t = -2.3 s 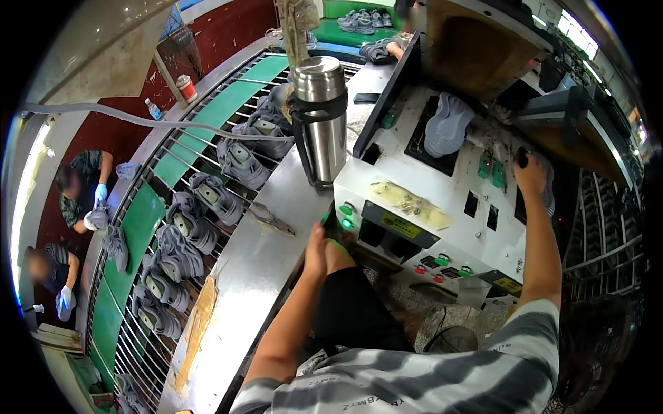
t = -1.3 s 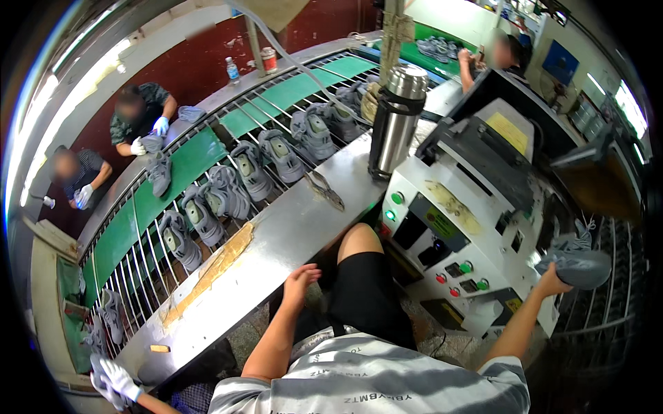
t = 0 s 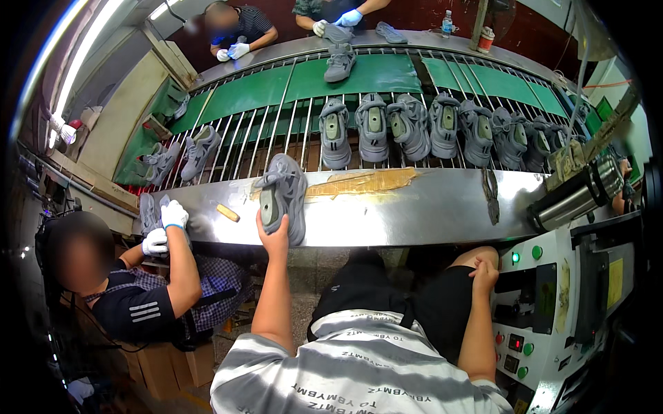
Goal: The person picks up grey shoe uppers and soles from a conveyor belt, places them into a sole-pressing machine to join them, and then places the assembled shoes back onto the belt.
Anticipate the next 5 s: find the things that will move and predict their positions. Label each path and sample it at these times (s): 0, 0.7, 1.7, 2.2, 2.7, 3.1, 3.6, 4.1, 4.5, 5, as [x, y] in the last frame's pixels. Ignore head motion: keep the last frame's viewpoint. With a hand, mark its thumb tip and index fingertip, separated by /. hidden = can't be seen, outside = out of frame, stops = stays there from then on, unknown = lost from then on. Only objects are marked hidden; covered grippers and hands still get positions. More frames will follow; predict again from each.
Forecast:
grey sneaker with green last: [283, 197] [294, 132] [305, 133] stops
grey sneaker with green last: [152, 215] [152, 215] [152, 215] [152, 215] [152, 215] [152, 215] [152, 215] [255, 122] [249, 128] [339, 241]
left hand: [286, 216]/[264, 208] [298, 144]/[277, 141] [359, 207]/[355, 199] [422, 203]/[422, 203] [422, 206]/[421, 206] [422, 206]/[421, 206] [386, 187]/[386, 184] [252, 116]/[249, 138] [247, 124]/[247, 136] [297, 239]/[354, 235]
right hand: [483, 262]/[476, 257] [474, 260]/[473, 266] [477, 249]/[491, 251] [479, 249]/[490, 254] [480, 252]/[489, 258] [482, 251]/[488, 257] [487, 254]/[493, 260] [492, 262]/[497, 264] [485, 253]/[491, 254] [432, 239]/[422, 229]

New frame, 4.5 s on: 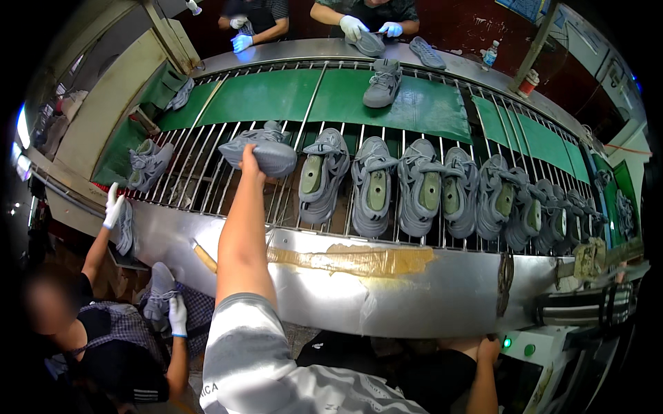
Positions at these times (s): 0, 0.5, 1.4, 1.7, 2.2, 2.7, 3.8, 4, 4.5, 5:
grey sneaker with green last: hidden hidden [582, 382] [582, 382] [582, 382] [582, 382] [578, 373] [580, 376] [544, 365] [281, 287]
grey sneaker with green last: [258, 152] [363, 372] outside hidden hidden hidden hidden hidden hidden hidden
left hand: [256, 144]/[254, 154] [312, 356]/[375, 355] outside [461, 401]/[457, 401] [462, 397]/[458, 398] outside [340, 302]/[341, 303] [343, 308]/[342, 306] [420, 385]/[430, 345] [279, 316]/[258, 302]
right hand: [487, 334]/[491, 333] [447, 342]/[439, 326] outside unknown

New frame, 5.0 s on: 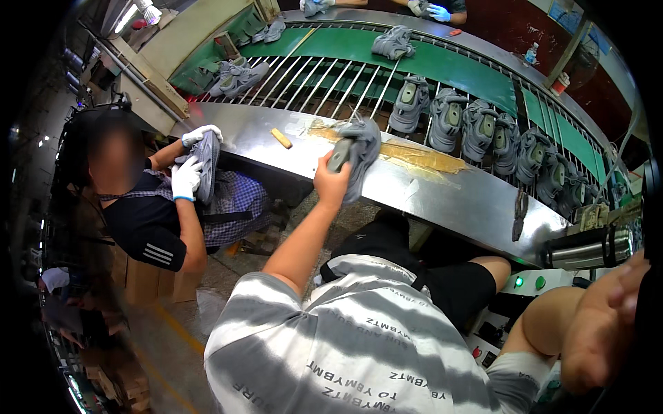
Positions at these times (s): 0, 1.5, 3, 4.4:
grey sneaker with green last: [354, 155] [386, 134] [420, 103] [420, 103]
grey sneaker with green last: [394, 42] [394, 42] [419, 55] [565, 346]
left hand: [353, 166]/[338, 153] [393, 159]/[371, 140] [414, 46]/[410, 56] [509, 254]/[508, 259]
right hand: [539, 284]/[585, 257] [571, 185]/[580, 179] [461, 205]/[463, 202] [560, 364]/[565, 354]

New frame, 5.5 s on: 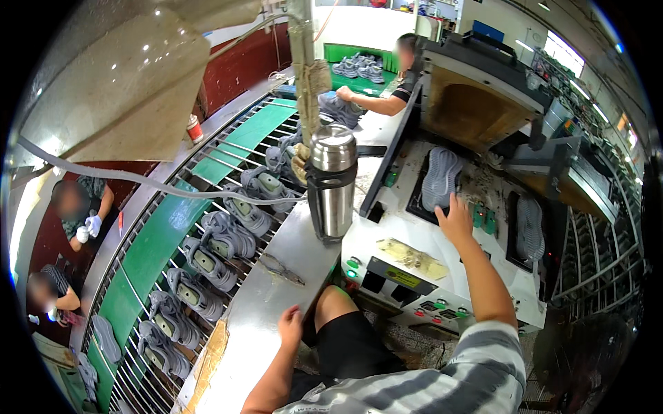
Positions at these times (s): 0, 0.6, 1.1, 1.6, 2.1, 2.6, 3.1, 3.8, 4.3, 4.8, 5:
grey sneaker with green last: [529, 228] [528, 223] [538, 220] [457, 290] outside [176, 398] [149, 364] stops
grey sneaker with green last: [106, 337] [106, 337] [106, 337] [106, 337] [106, 337] [106, 337] [106, 337] [105, 336] [112, 350] outside outside
left hand: [298, 312]/[298, 308] [318, 306]/[327, 303] [283, 353]/[288, 347] [338, 373]/[332, 349] outside [202, 405]/[187, 410] [171, 371]/[157, 378] [125, 353]/[112, 336] [123, 360]/[112, 348] outside outside
right hand: [440, 208]/[454, 193] [524, 226]/[539, 217] [521, 220]/[535, 216] [435, 308]/[433, 284] [270, 407]/[250, 401] [269, 345]/[265, 343] [261, 338]/[261, 338] [270, 345]/[271, 343] [268, 343]/[268, 344] [268, 360]/[265, 358] [277, 389]/[261, 375]

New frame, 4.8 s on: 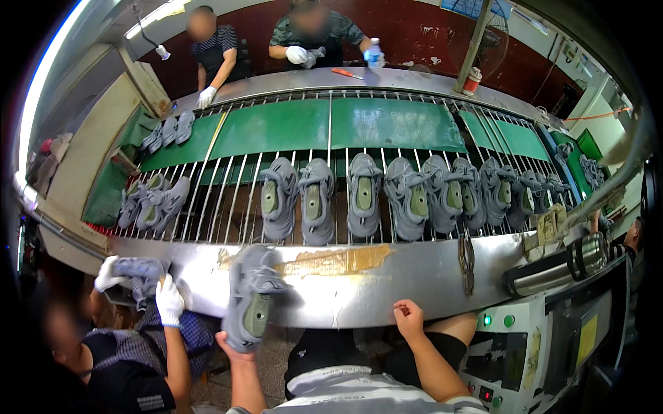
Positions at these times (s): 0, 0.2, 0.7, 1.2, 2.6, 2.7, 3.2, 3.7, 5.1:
grey sneaker with green last: hidden hidden hidden hidden [583, 341] [583, 341] [578, 333] [563, 352] [251, 207]
grey sneaker with green last: [252, 296] [320, 321] [527, 398] hidden hidden hidden hidden hidden hidden
left hand: [223, 330]/[235, 306] [273, 348]/[302, 325] [463, 379]/[462, 384] [443, 386]/[443, 383] [454, 363]/[455, 362] [419, 325]/[420, 323] [329, 290]/[325, 291] [371, 314]/[371, 306] [260, 217]/[241, 213]
right hand: [394, 311]/[394, 307] [381, 340]/[383, 318] [517, 412]/[528, 389] unknown

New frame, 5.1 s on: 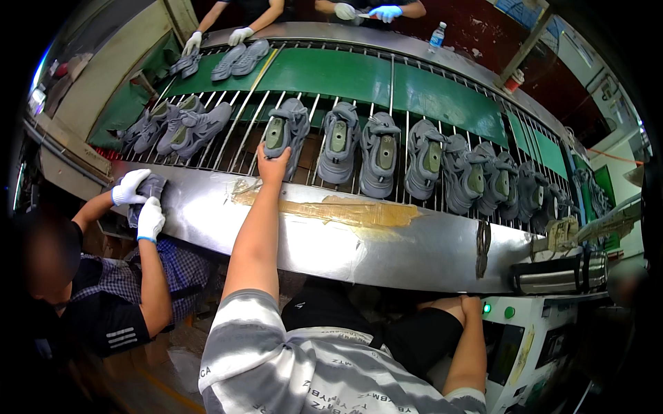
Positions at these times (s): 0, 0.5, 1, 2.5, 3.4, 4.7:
grey sneaker with green last: [339, 142] [346, 130] [341, 137] stops
grey sneaker with green last: [284, 135] [293, 134] [293, 134] [293, 134] [314, 124] [314, 127]
left hand: [288, 149]/[269, 141] [353, 156]/[327, 133] [334, 141]/[330, 124] [336, 137]/[329, 128] [338, 129]/[334, 125] [275, 111]/[266, 109]
right hand: [462, 293]/[472, 297] [462, 296]/[471, 300] [462, 297]/[467, 305] [459, 299]/[463, 306] stops

